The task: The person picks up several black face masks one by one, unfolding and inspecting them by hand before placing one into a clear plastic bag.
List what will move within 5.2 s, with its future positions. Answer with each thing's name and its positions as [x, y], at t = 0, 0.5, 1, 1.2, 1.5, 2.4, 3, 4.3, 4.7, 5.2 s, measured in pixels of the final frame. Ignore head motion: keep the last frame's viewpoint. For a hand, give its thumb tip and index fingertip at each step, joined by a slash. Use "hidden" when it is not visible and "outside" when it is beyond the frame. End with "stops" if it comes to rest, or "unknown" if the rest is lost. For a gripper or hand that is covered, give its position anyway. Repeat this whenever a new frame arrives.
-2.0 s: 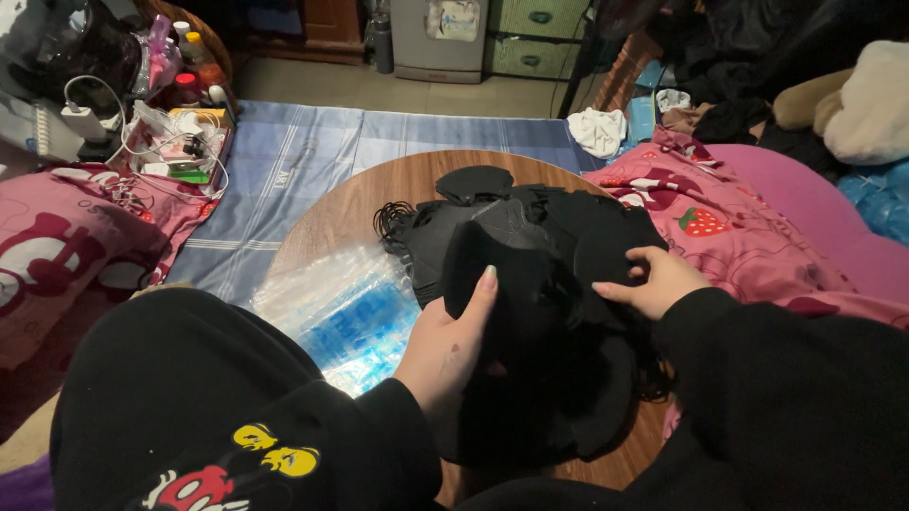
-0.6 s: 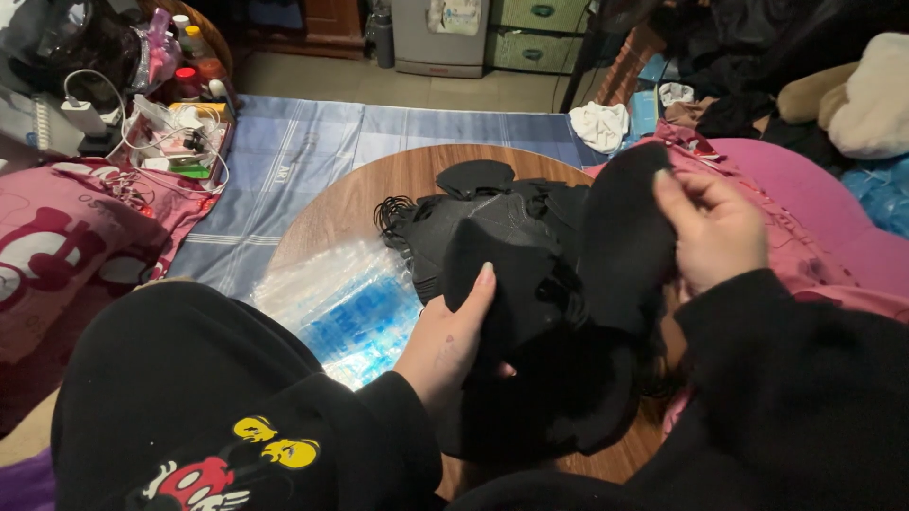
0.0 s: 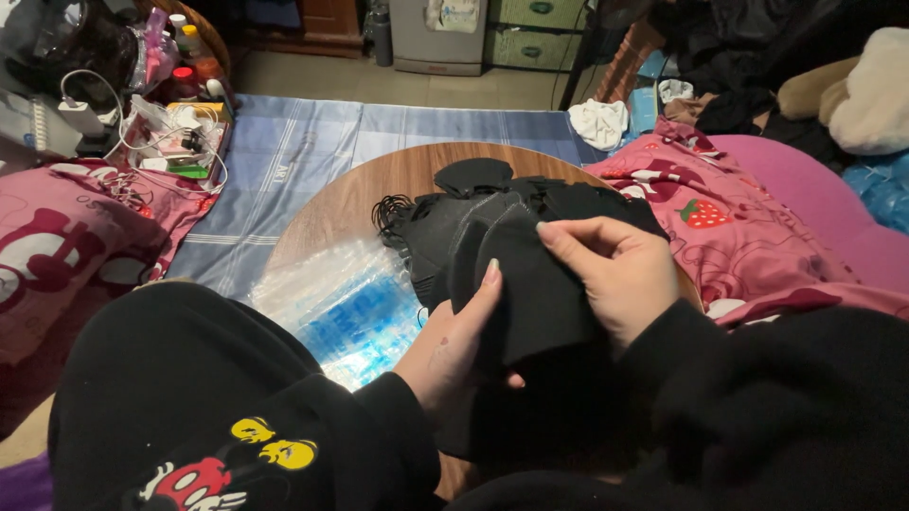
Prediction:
stack of black face masks: [490, 291] [508, 295] [515, 299] [515, 297] [520, 307] [508, 283] [520, 288] [520, 291] [502, 289] [492, 289]
black face mask: [537, 288] [520, 289] [522, 295] [521, 295] [519, 292] [512, 283] [524, 288] [524, 291] hidden hidden
black face mask: hidden hidden hidden hidden hidden hidden [616, 257] [639, 230] [582, 249] [530, 286]
left hand: [515, 254]/[508, 295] [520, 271]/[516, 294] [529, 296]/[526, 315] [528, 299]/[523, 322] [523, 332]/[528, 339] [506, 259]/[510, 297] [509, 269]/[511, 300] [499, 275]/[515, 306] [505, 256]/[508, 297] [526, 258]/[518, 294]
right hand: [543, 232]/[551, 227] [522, 256]/[525, 239] [524, 258]/[518, 245] [527, 246]/[528, 212] [496, 295]/[480, 250] [585, 281]/[584, 227] [604, 280]/[636, 245] [683, 195]/[679, 200] [605, 206]/[620, 191] [535, 256]/[537, 225]

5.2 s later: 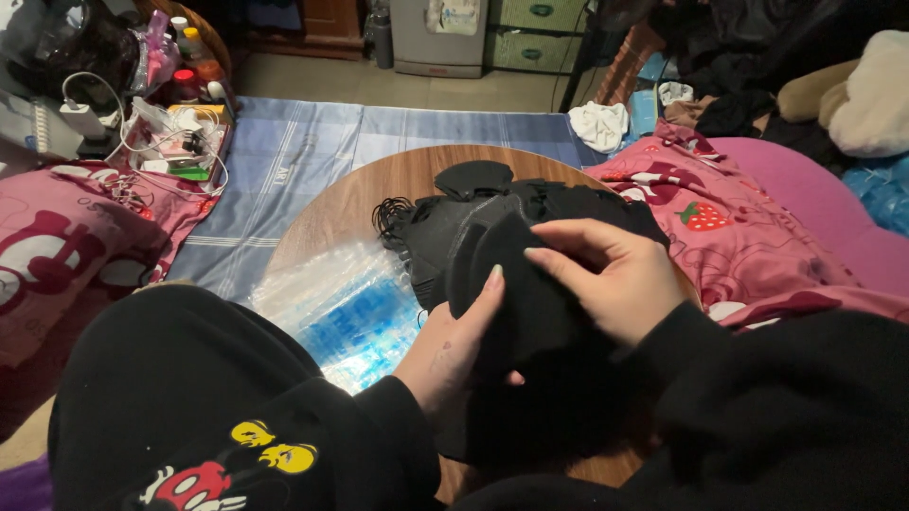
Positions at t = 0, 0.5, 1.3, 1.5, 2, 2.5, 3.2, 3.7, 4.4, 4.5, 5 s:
stack of black face masks: [490, 291] [512, 301] [514, 301] [517, 308] [521, 300] [499, 284] [502, 285] [505, 289] [503, 294] [500, 294] [510, 299]
black face mask: [528, 288] [522, 298] [521, 300] [518, 297] [511, 291] [503, 284] [506, 285] [509, 289] hidden hidden hidden
black face mask: hidden hidden hidden hidden hidden hidden [612, 266] [616, 278] [588, 233] [550, 261] [520, 294]
left hand: [524, 260]/[516, 297] [531, 285]/[531, 311] [516, 305]/[519, 332] [516, 331]/[521, 330] [519, 324]/[518, 327] [448, 253]/[489, 287] [461, 255]/[500, 290] [462, 254]/[497, 290] [469, 258]/[512, 291] [493, 253]/[499, 293] [511, 266]/[514, 304]
right hand: [533, 259]/[535, 228] [526, 269]/[522, 246] [532, 259]/[530, 231] [504, 281]/[513, 230] [493, 299]/[499, 259] [567, 277]/[563, 227] [601, 288]/[631, 253] [605, 288]/[635, 257] [623, 202]/[626, 185] [573, 231]/[584, 204] [530, 262]/[525, 244]

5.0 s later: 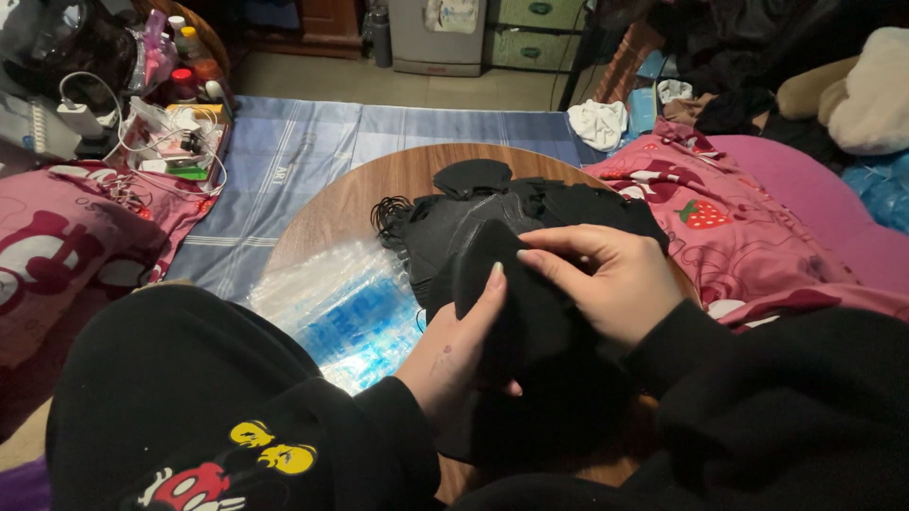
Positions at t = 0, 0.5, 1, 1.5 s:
left hand: [510, 262]/[513, 301] [525, 281]/[521, 304] [524, 285]/[527, 315] [530, 328]/[529, 350]
right hand: [529, 257]/[524, 240] [532, 263]/[524, 246] [534, 244]/[529, 221] [496, 299]/[477, 281]

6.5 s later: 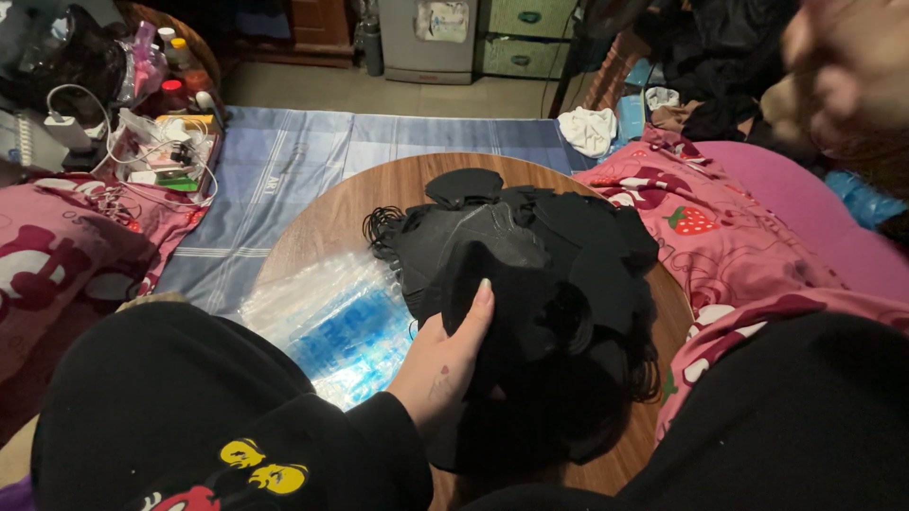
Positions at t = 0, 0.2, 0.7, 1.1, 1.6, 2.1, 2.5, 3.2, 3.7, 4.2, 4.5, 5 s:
stack of black face masks: [511, 307] [511, 307] [502, 306] [503, 305] [499, 302] [501, 303] [499, 304] [480, 304] [478, 309] [503, 317] [507, 323] [510, 329]
black face mask: [604, 288] [604, 288] [604, 288] [604, 288] [597, 282] [602, 281] [603, 279] [552, 281] [516, 308] [502, 316] [504, 322] hidden
left hand: [486, 288]/[509, 334] [484, 288]/[513, 331] [472, 286]/[512, 323] [492, 271]/[500, 311] [494, 262]/[493, 304] [494, 265]/[500, 303] [496, 262]/[490, 308] [472, 268]/[492, 305] [514, 290]/[508, 309] [521, 305]/[516, 318] [511, 318]/[524, 334] [517, 348]/[518, 365]
right hand: outside/[785, 79] [691, 124]/[683, 210] [662, 198]/[648, 272] [579, 305]/[604, 261] [579, 306]/[613, 255] [584, 294]/[626, 251] [601, 277]/[633, 250] [579, 249]/[584, 231] [537, 269]/[535, 251] [513, 282]/[510, 265] [520, 290]/[512, 271] [494, 303]/[480, 246]

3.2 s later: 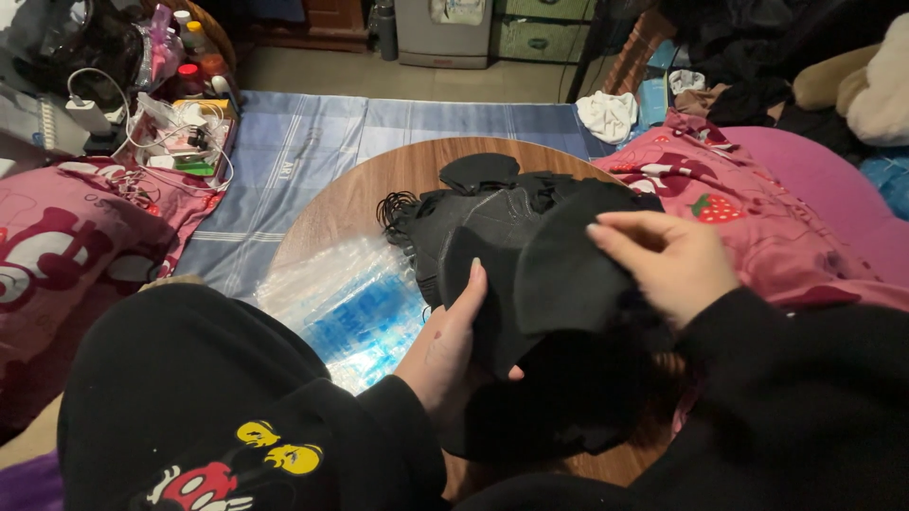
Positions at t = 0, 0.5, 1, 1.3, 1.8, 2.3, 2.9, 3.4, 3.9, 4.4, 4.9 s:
stack of black face masks: [494, 291] [493, 296] [518, 304] [522, 310] [526, 316] [521, 303] [516, 288] [545, 296] [549, 302] [554, 297] [532, 307]
black face mask: [572, 265] [536, 292] [522, 299] [524, 305] hidden hidden [525, 288] hidden hidden hidden hidden
clear plastic bag: [345, 307] [345, 307] [345, 307] [345, 307] [345, 307] [345, 307] [345, 307] [345, 307] [367, 316] [356, 286] [449, 235]
left hand: [487, 253]/[506, 292] [530, 275]/[523, 297] [538, 291]/[531, 306] [527, 305]/[539, 322] [532, 336]/[532, 354] [524, 318]/[529, 341] [509, 278]/[507, 306] [419, 295]/[387, 299] [326, 310]/[319, 308] [298, 227]/[279, 228] [359, 208]/[350, 220]
right hand: [597, 236]/[603, 218] [554, 255]/[551, 237] [528, 268]/[526, 251] [535, 276]/[527, 257] [511, 289]/[497, 230] [503, 309]/[515, 202] [563, 298]/[559, 234] [559, 252]/[548, 254] [553, 256]/[548, 267] [560, 255]/[554, 263] [571, 239]/[545, 251]

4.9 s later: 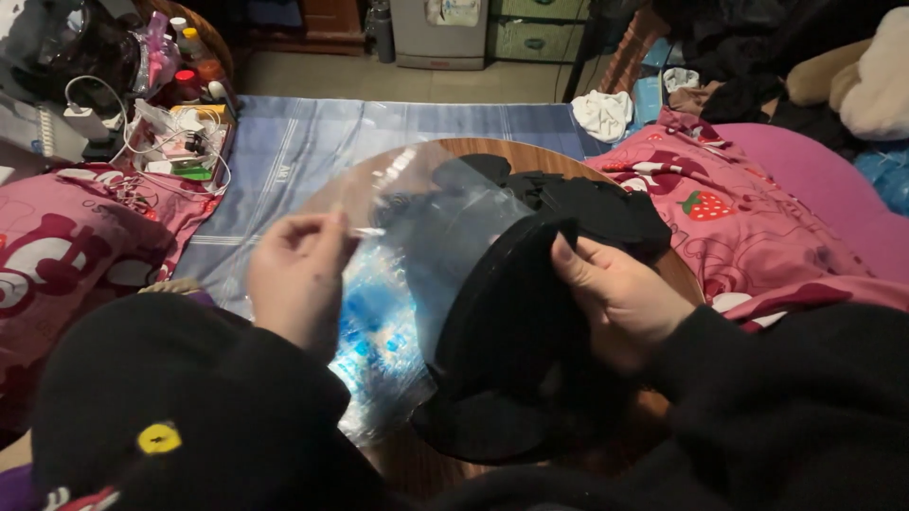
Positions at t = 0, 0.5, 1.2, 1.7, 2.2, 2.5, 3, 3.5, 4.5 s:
stack of black face masks: [514, 305] [532, 288] [562, 265] [509, 325] [521, 328] [540, 327] [547, 313] [555, 321] [532, 284]
clear plastic bag: [426, 234] [445, 239] [376, 154] [475, 234] [476, 233] [462, 222] [472, 230] [491, 232] [558, 277]
left hand: [339, 210]/[331, 222] [364, 213]/[375, 230] [351, 194]/[376, 155] [465, 284]/[476, 267] [477, 292]/[490, 258] [501, 307]/[519, 260] [502, 312]/[513, 260] [547, 341]/[573, 282] [452, 260]/[452, 240]
right hand: [551, 236]/[526, 249] [561, 227]/[549, 247] [592, 223]/[569, 226] [535, 318]/[508, 270] [535, 301]/[514, 274] [556, 246]/[537, 267] [550, 252]/[529, 264] [558, 263]/[538, 246] [552, 261]/[559, 251]

